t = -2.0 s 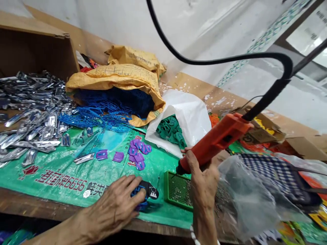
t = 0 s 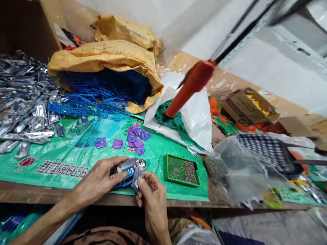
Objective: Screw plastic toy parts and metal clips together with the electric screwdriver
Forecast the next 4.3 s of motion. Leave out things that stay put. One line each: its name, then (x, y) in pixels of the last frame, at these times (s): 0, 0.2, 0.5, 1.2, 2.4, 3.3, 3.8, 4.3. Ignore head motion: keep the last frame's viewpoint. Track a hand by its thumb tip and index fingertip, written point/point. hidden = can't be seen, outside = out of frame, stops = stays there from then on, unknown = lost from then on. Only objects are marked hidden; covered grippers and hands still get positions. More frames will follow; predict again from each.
teal, blue and black toy car: (126, 173) (123, 175) (129, 172) (134, 173) (138, 178) (135, 176) (136, 177) (137, 178)
left hand: (130, 170)/(133, 159) (131, 169)/(132, 162) (134, 171)/(128, 162) (137, 177)/(130, 167) (138, 178)/(138, 165) (139, 171)/(135, 164) (136, 167)/(136, 164) (136, 168)/(137, 164)
right hand: (139, 176)/(137, 178) (142, 173)/(138, 174) (146, 177)/(142, 174) (146, 176)/(144, 173) (148, 172)/(143, 172) (139, 191)/(138, 171) (142, 193)/(141, 176) (143, 192)/(141, 178)

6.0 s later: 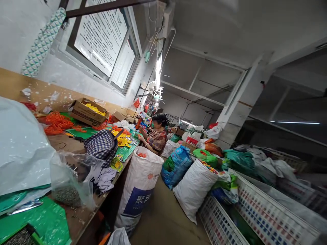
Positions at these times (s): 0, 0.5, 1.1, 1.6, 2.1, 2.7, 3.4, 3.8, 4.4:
orange electric screwdriver: hidden hidden hidden hidden outside (26, 171) (22, 173) (25, 172) (22, 162)

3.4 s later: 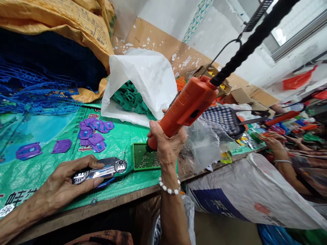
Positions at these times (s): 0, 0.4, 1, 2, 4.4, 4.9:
orange electric screwdriver: (181, 113) (183, 113) (195, 104) (161, 100) (189, 114) (210, 101)
teal, blue and black toy car: (101, 174) (102, 174) (104, 172) stops
left hand: (102, 176)/(101, 168) (100, 176)/(101, 169) (103, 175)/(104, 169) (108, 176)/(110, 170) (105, 174)/(104, 172) (106, 174)/(107, 170)
right hand: (150, 120)/(162, 120) (151, 120)/(163, 118) (155, 113)/(167, 111) (107, 114)/(127, 88) (156, 121)/(170, 111) (162, 112)/(175, 101)

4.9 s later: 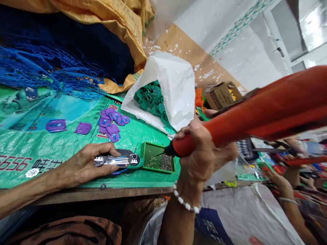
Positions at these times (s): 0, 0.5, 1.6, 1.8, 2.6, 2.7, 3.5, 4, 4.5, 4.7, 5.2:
orange electric screwdriver: (245, 121) hidden (167, 100) (166, 101) (166, 97) (168, 96) (170, 105) (191, 90) (170, 26) stops
teal, blue and black toy car: (118, 161) (122, 160) (122, 160) (122, 160) (121, 161) (122, 161) (123, 160) (119, 158) (106, 142) (102, 148) (86, 158)
shiny silver clip: (118, 161) (122, 160) (122, 160) (122, 160) (121, 161) (122, 160) (123, 160) (119, 157) (111, 152) (109, 156) (86, 162)
left hand: (118, 164)/(118, 160) (121, 166)/(122, 160) (122, 165)/(123, 161) (121, 166)/(122, 161) (122, 166)/(121, 163) (123, 166)/(122, 163) (122, 166)/(124, 161) (117, 164)/(121, 155) (97, 133)/(104, 129) (88, 136)/(97, 133) (96, 158)/(85, 132)

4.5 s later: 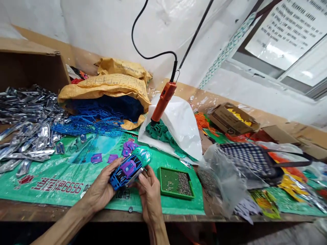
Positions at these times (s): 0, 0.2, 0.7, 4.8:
teal, blue and black toy car: (130, 169) (128, 173) (118, 182) hidden
shiny silver clip: (134, 177) (133, 180) (118, 185) hidden
left hand: (123, 162)/(127, 159) (118, 164)/(122, 162) (125, 181)/(115, 162) (92, 135)/(89, 125)
right hand: (141, 172)/(140, 163) (140, 172)/(137, 167) (127, 180)/(125, 181) (137, 179)/(135, 186)

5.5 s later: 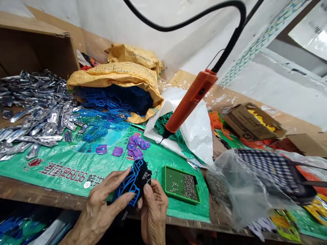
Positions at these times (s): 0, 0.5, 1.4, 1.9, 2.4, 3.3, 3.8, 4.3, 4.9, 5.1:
black toy car chassis: (134, 191) (134, 198) (140, 194) (139, 191) (139, 192) (137, 192) stops
blue plastic lattice frame: (130, 182) (131, 190) (137, 191) (136, 186) (135, 189) stops
left hand: (131, 192)/(131, 169) (131, 198)/(136, 175) (137, 207)/(138, 173) (133, 199)/(140, 172) (137, 200)/(141, 172) (129, 196)/(140, 175) (128, 196)/(139, 177) (128, 197)/(141, 178) (129, 198)/(141, 177) (129, 198)/(141, 175)
right hand: (147, 184)/(141, 186) (148, 193)/(139, 197) (147, 202)/(141, 207) (148, 194)/(142, 196) (148, 200)/(141, 203) (144, 188)/(141, 193) (142, 186)/(139, 185) (143, 182)/(142, 179) (144, 180)/(141, 184) (146, 180)/(145, 181)

